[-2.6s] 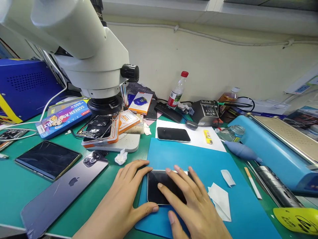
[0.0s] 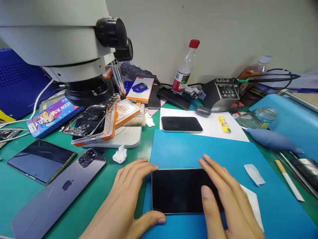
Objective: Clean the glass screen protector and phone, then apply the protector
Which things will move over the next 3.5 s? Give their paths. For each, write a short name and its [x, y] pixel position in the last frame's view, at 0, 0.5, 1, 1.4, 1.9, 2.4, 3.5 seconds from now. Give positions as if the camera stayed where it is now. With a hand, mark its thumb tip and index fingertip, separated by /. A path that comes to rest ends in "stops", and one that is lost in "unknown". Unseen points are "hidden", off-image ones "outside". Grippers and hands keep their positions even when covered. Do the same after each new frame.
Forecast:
black-screen smartphone with silver edges: [185, 191] [185, 191] [185, 189] [184, 192] [186, 194] [186, 195] [189, 196]
left hand: [154, 202]/[156, 167] [154, 205]/[154, 168] [153, 204]/[155, 168] [157, 203]/[153, 171] [153, 203]/[148, 167] [157, 203]/[149, 166] [156, 200]/[151, 165]

